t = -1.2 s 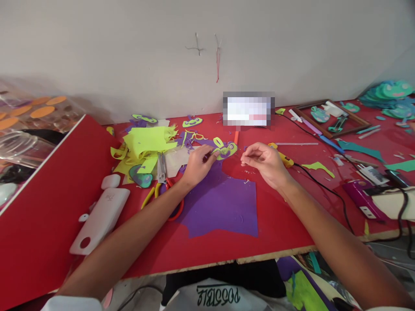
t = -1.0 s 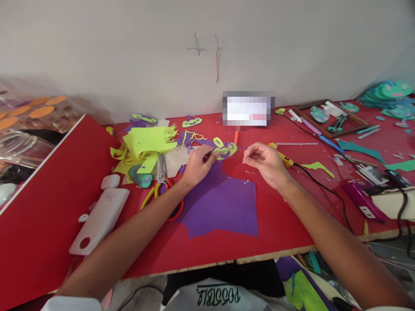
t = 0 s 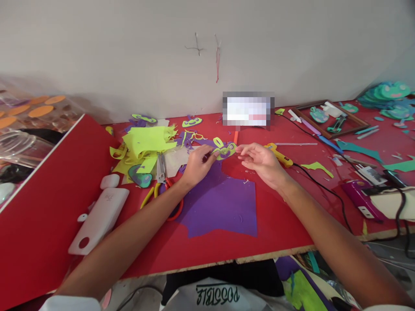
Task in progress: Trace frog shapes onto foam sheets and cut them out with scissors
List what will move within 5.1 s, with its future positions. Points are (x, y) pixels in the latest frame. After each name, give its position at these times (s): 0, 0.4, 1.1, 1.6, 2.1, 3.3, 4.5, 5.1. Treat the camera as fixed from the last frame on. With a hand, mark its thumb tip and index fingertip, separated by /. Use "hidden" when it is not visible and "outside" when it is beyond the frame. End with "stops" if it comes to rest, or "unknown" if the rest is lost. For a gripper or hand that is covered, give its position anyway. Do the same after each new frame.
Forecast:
purple and lime foam frog: (225, 150) (224, 150) (224, 150) (230, 156) (230, 159) (226, 168) (231, 163) (231, 162)
left hand: (221, 152)/(212, 161) (219, 152)/(211, 161) (219, 151)/(210, 161) (225, 156)/(217, 164) (226, 157)/(219, 165) (227, 159)/(223, 162) (224, 159)/(223, 143) (230, 164)/(225, 165)
right hand: (241, 163)/(245, 156) (245, 165)/(246, 153) (243, 161)/(249, 154) (242, 154)/(243, 144) (237, 158)/(238, 158) (233, 165)/(233, 166) (236, 159)/(233, 151) (234, 161)/(239, 163)

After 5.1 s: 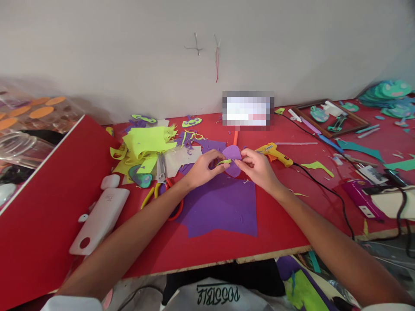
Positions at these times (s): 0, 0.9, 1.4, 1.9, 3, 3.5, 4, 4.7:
left hand: (230, 164)/(225, 164) (226, 162)/(223, 165) (226, 163)/(223, 166) (223, 157)/(224, 159) (227, 160)/(226, 150) (222, 158)/(222, 146) (223, 160)/(225, 146) (220, 157)/(225, 148)
right hand: (234, 161)/(239, 163) (234, 162)/(240, 164) (233, 163)/(239, 165) (236, 159)/(240, 161) (242, 159)/(235, 164) (244, 153)/(247, 157) (252, 148)/(260, 164) (240, 154)/(243, 157)

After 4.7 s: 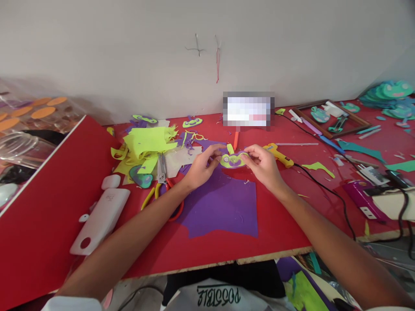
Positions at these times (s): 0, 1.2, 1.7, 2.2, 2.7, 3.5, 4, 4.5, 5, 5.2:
purple and lime foam frog: (233, 160) (233, 165) (233, 165) (233, 165) (233, 165) (234, 166) (233, 164) (230, 156) (201, 114) (194, 116)
left hand: (220, 157)/(225, 148) (227, 163)/(223, 167) (227, 163)/(224, 167) (228, 164)/(225, 167) (227, 163)/(224, 166) (228, 163)/(224, 167) (226, 163)/(222, 167) (222, 158)/(220, 161) (192, 118)/(194, 117) (187, 118)/(188, 118)
right hand: (241, 155)/(244, 157) (238, 158)/(240, 165) (235, 160)/(241, 163) (238, 158)/(239, 165) (242, 153)/(241, 163) (239, 157)/(240, 164) (252, 147)/(251, 155) (244, 154)/(248, 158) (243, 156)/(242, 158) (242, 157)/(241, 159)

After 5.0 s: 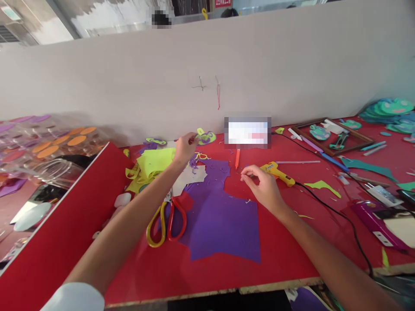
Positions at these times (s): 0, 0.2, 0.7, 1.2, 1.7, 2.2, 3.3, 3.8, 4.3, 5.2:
purple and lime foam frog: (205, 137) (199, 138) (198, 143) stops
left hand: (197, 140)/(199, 139) (193, 139)/(194, 139) (189, 141)/(193, 140) (203, 156)/(200, 165) (205, 145)/(208, 162) (218, 150)/(220, 167) (219, 188)/(219, 192) (184, 158)/(192, 150) (237, 185)/(235, 183) (236, 191)/(235, 175)
right hand: (244, 175)/(243, 177) (243, 176)/(242, 178) (240, 177)/(234, 179) (239, 180)/(233, 183) (223, 205)/(221, 210) (220, 204)/(219, 208) (234, 186)/(230, 187) (233, 184)/(231, 185) (235, 180)/(235, 176) (255, 168)/(238, 165)

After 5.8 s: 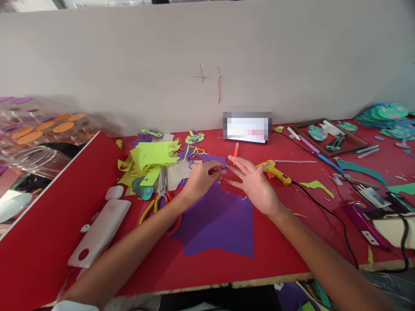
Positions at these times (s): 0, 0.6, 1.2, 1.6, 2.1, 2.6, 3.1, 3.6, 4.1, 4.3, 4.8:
left hand: (223, 171)/(225, 171) (208, 166)/(212, 169) (218, 174)/(220, 180) (206, 173)/(217, 172) (213, 178)/(214, 182) (215, 171)/(216, 175) (219, 172)/(222, 179) (222, 176)/(229, 179) (226, 182)/(225, 186) (221, 171)/(225, 173) (222, 168)/(221, 175)
right hand: (261, 164)/(235, 158) (251, 167)/(232, 163) (250, 167)/(233, 166) (250, 167)/(232, 164) (249, 168)/(232, 166) (259, 160)/(235, 161) (262, 161)/(235, 159) (260, 161)/(233, 159) (259, 162)/(232, 159) (266, 158)/(234, 155) (260, 161)/(229, 158)

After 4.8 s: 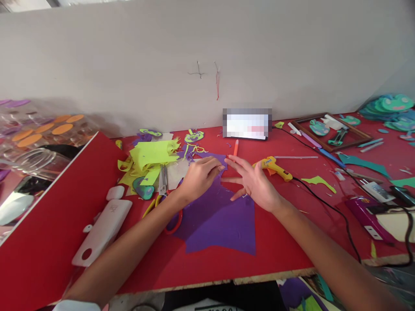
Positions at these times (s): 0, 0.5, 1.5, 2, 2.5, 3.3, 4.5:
teal foam frog template: (143, 188) (143, 188) (143, 188) (143, 188) (143, 188) (143, 188) (208, 186)
lime foam sheet piece: (150, 176) (150, 176) (150, 176) (150, 176) (150, 176) (150, 176) (172, 180)
left hand: (222, 166)/(221, 173) (216, 167)/(207, 178) (234, 192)/(231, 182) (183, 153)/(187, 149) (172, 161)/(173, 161) (176, 193)/(180, 190) (210, 201)/(214, 196)
right hand: (260, 158)/(228, 155) (254, 165)/(225, 162) (227, 194)/(217, 192) (237, 178)/(228, 178) (238, 180)/(228, 181) (234, 184)/(225, 187) (222, 197)/(211, 185)

